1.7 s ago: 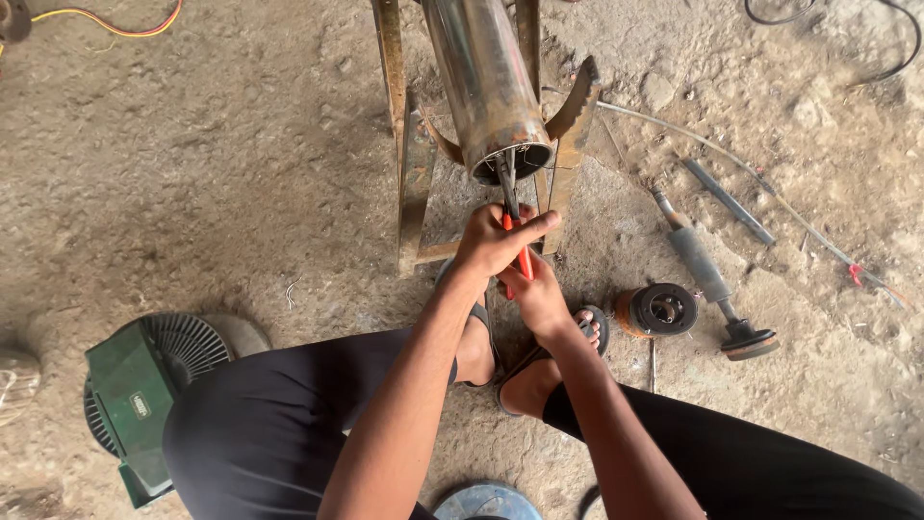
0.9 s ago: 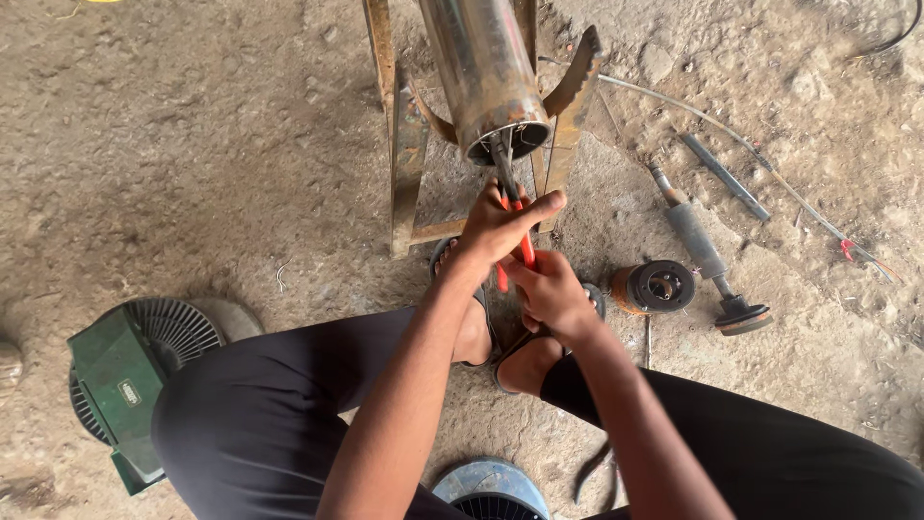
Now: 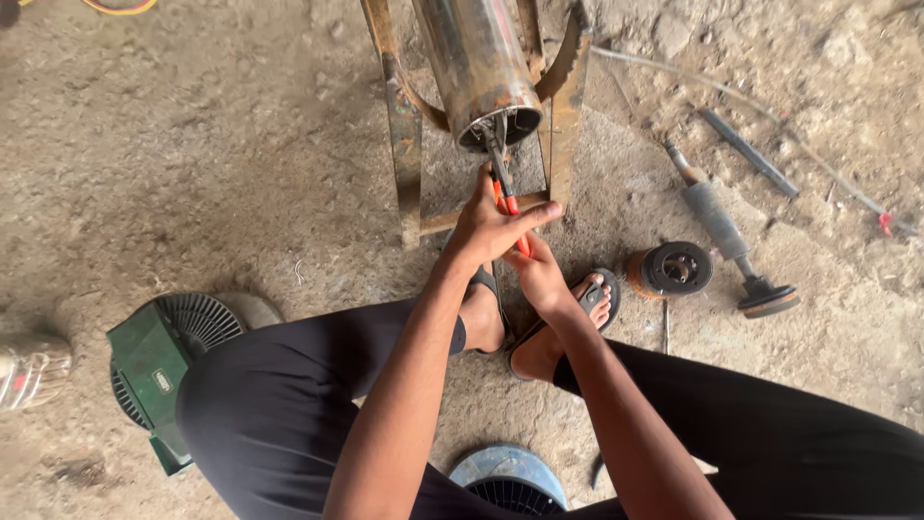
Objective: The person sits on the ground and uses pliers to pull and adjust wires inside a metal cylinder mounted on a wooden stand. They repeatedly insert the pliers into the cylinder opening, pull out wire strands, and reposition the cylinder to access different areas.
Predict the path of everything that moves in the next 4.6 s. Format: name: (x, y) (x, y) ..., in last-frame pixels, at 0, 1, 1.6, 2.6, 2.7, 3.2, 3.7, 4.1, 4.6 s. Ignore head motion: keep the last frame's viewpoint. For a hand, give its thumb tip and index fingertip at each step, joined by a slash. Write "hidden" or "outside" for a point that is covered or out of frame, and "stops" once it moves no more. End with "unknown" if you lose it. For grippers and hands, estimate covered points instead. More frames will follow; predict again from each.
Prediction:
orange-handled pliers: (502, 182) (507, 185) (512, 180) (513, 176) (511, 179) (511, 171) (506, 182) (498, 179) (495, 205)
left hand: (555, 213)/(504, 169) (550, 225)/(517, 211) (553, 225)/(517, 210) (551, 212)/(519, 206) (549, 214)/(518, 208) (551, 199)/(511, 201) (553, 209)/(511, 200) (539, 193)/(512, 201) (533, 208)/(521, 204)
right hand: (502, 249)/(495, 227) (502, 257)/(499, 235) (509, 258)/(506, 234) (504, 247)/(499, 232) (503, 248)/(499, 233) (502, 242)/(494, 224) (505, 253)/(497, 236) (501, 222)/(492, 212) (502, 237)/(494, 228)

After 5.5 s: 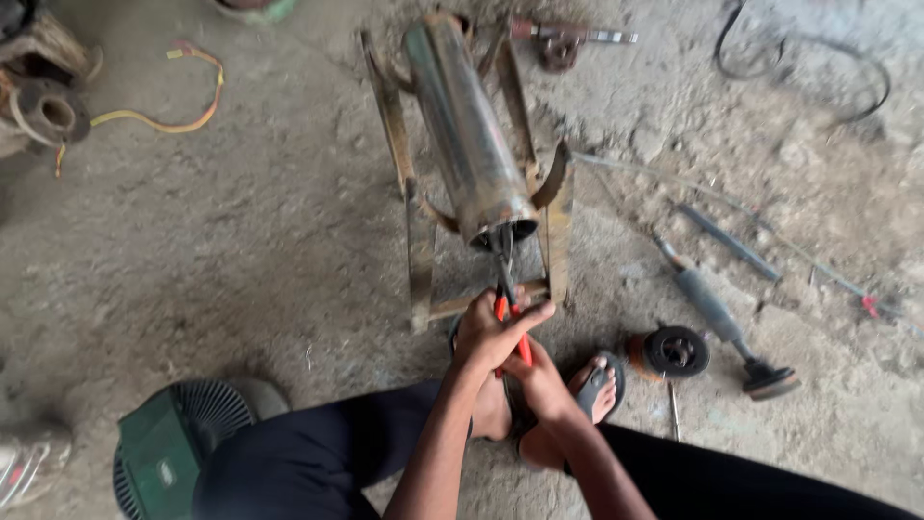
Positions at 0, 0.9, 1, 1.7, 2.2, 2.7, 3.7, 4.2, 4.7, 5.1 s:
left hand: (547, 308)/(518, 309) (546, 308)/(517, 321) (544, 307)/(516, 324) (538, 309)/(515, 323) (541, 313)/(516, 323) (540, 311)/(513, 319) (526, 302)/(521, 301) (544, 302)/(510, 307) (532, 303)/(502, 300) (526, 304)/(507, 301)
right hand: (500, 355)/(495, 339) (499, 359)/(498, 359) (499, 360)/(497, 362) (488, 365)/(489, 359) (494, 369)/(492, 362) (497, 367)/(491, 351) (483, 360)/(486, 323) (505, 355)/(516, 351) (497, 339)/(498, 315) (481, 347)/(476, 348)

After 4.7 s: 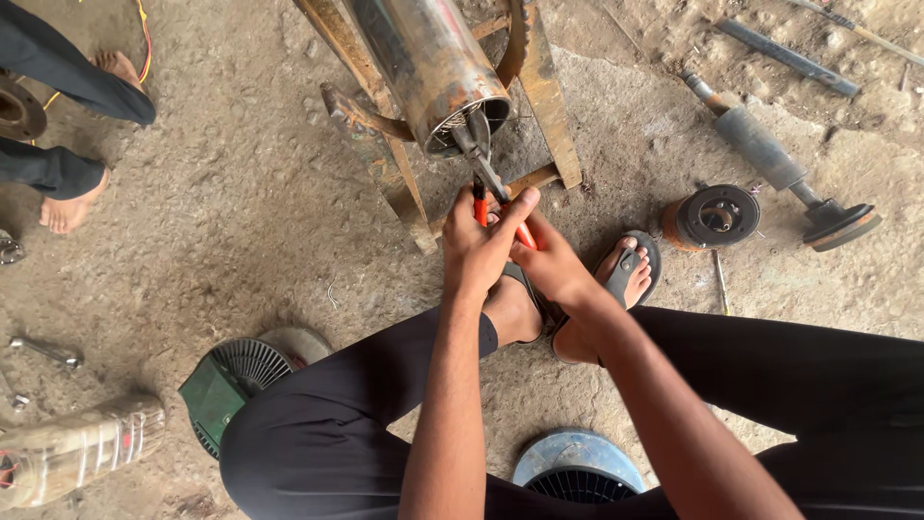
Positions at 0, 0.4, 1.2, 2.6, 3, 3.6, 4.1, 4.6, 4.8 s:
orange-handled pliers: (488, 179) (489, 189) (547, 231) (567, 243) (576, 240) (577, 240) (588, 233) stops
left hand: (531, 195)/(499, 198) (525, 198)/(507, 198) (478, 163)/(468, 143) (448, 138)/(456, 139) (467, 143)/(456, 136) (469, 111)/(475, 123) (464, 125)/(471, 135) (475, 126)/(463, 126) (483, 118)/(458, 120)
right hand: (505, 242)/(504, 214) (491, 253)/(487, 255) (528, 283)/(528, 272) (549, 289)/(558, 278) (555, 285)/(560, 283) (557, 284)/(561, 278) (566, 280)/(569, 274) stops

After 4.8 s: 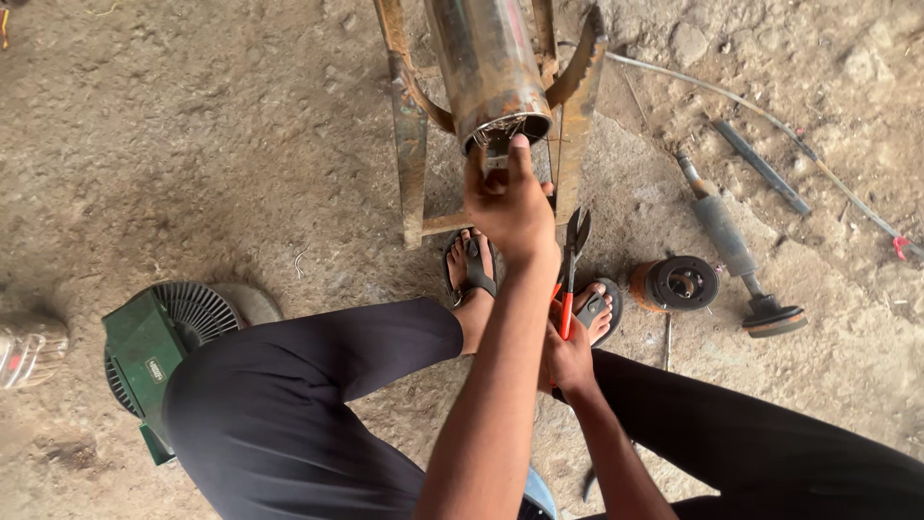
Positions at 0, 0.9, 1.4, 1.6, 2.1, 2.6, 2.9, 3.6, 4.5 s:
orange-handled pliers: (569, 274) (575, 278) (571, 283) (569, 282) (568, 322) (570, 286) (571, 277) (575, 276) (530, 220)
left hand: (516, 138)/(489, 133) (530, 125)/(533, 139) (550, 145)/(544, 131) (540, 148)/(527, 134) (521, 120)/(525, 116) (517, 119)/(524, 126) (514, 124)/(530, 133) (502, 125)/(519, 138) (459, 200)/(466, 192)
right hand: (541, 313)/(539, 303) (547, 320)/(541, 314) (543, 318)/(537, 309) (541, 315)/(534, 312) (542, 327)/(536, 325) (544, 325)/(538, 323) (547, 320)/(541, 308) (546, 313)/(541, 308) (508, 270)/(527, 247)

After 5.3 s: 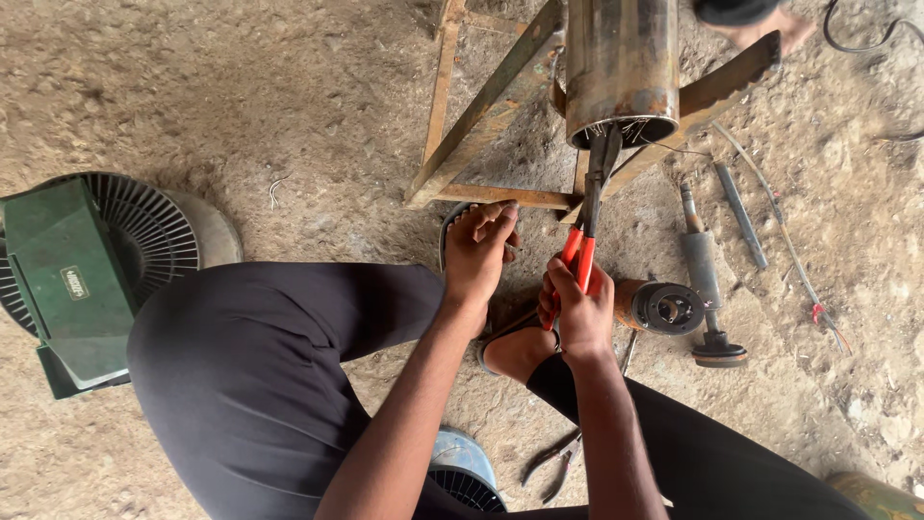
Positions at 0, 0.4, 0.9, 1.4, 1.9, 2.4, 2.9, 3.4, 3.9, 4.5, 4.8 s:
left hand: (513, 209)/(518, 215) (523, 211)/(525, 216) (523, 219)/(527, 229) (523, 226)/(525, 240) (523, 229)/(525, 237) (520, 225)/(521, 227) (521, 231)/(523, 240) (565, 218)/(562, 201) (562, 186)/(616, 117) (553, 199)/(607, 119) (556, 193)/(600, 119)
right hand: (550, 262)/(550, 272) (553, 265)/(541, 254) (557, 270)/(539, 264) (554, 261)/(551, 267) (550, 263)/(550, 271) (564, 273)/(548, 262) (563, 268)/(563, 274) (565, 273)/(555, 261) (568, 267)/(555, 257) (569, 264)/(568, 241) (571, 266)/(554, 249)

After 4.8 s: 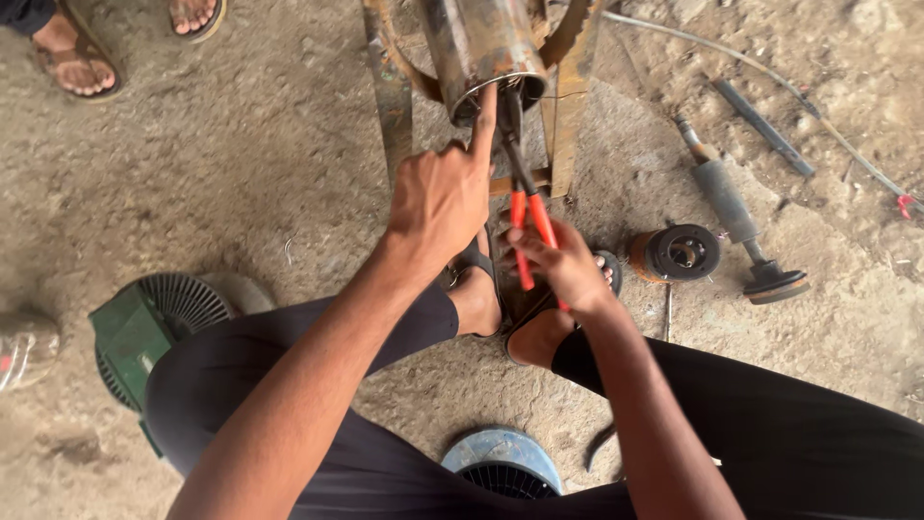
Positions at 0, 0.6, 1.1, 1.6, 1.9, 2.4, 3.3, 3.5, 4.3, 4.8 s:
orange-handled pliers: (523, 176) (524, 176) (527, 170) (537, 167) (538, 160) (530, 161) (548, 150) (547, 149) (544, 149) (551, 191)
left hand: (474, 168)/(477, 85) (480, 164)/(466, 91) (480, 161)/(466, 90) (483, 158)/(466, 89) (476, 155)/(468, 91) (470, 154)/(466, 84) (481, 150)/(468, 83) (483, 153)/(468, 82) (463, 162)/(467, 87) (439, 149)/(467, 84)
right hand: (514, 234)/(506, 222) (508, 233)/(519, 201) (518, 221)/(535, 186) (524, 220)/(538, 207) (521, 220)/(530, 206) (515, 229)/(519, 205) (537, 211)/(569, 199) (541, 211)/(569, 207) (539, 209)/(568, 196) (527, 250)/(545, 222)

